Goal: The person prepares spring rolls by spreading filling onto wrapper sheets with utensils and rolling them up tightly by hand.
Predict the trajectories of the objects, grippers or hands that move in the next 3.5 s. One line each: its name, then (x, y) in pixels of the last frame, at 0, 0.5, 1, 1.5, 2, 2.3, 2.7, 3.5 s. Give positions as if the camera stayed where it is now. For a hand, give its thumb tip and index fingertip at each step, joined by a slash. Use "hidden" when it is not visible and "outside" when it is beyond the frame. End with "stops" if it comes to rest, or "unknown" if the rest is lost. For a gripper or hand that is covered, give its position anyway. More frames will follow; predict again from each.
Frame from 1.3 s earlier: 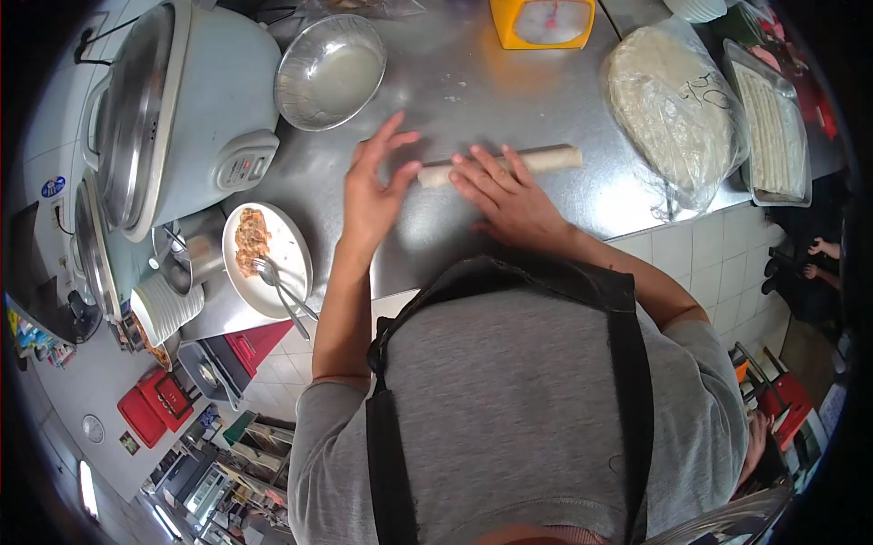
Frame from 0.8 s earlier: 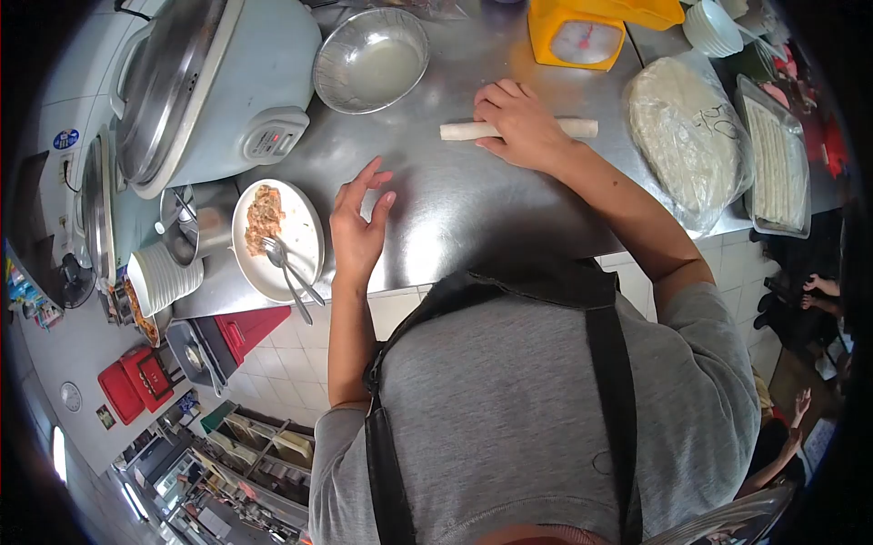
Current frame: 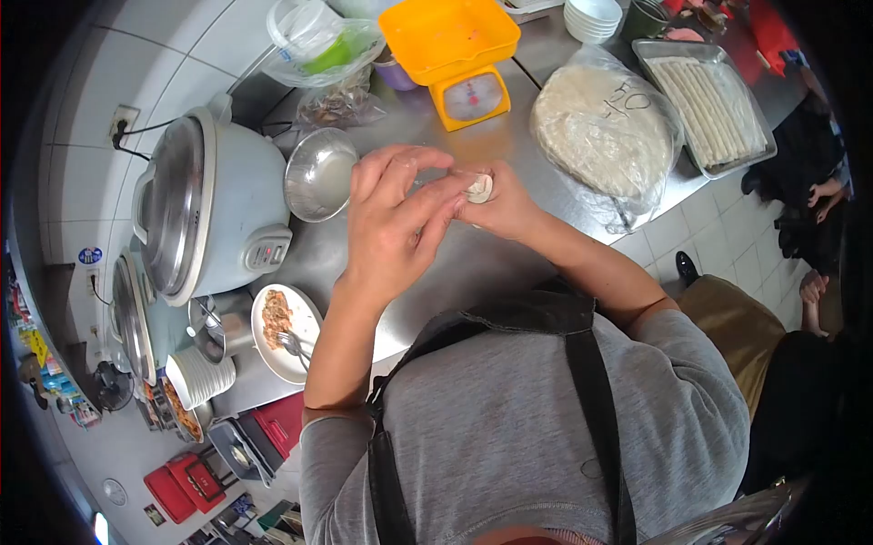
rolled white spring roll: (479, 188) (500, 194) (524, 212) (588, 254) (718, 205) (738, 172) (655, 170) (466, 212)
left hand: (452, 200)/(464, 179) (482, 206)/(498, 192) (489, 242)/(492, 187) (495, 254)/(571, 172) (704, 168)/(741, 147) (661, 85)/(682, 49) (344, 227)/(328, 193) (400, 224)/(396, 187)
right hand: (433, 209)/(446, 204) (458, 214)/(464, 203) (469, 208)/(501, 220) (740, 299)/(612, 214) (710, 218)/(674, 179) (733, 185)/(715, 161) (659, 187)/(631, 150) (463, 229)/(437, 190)

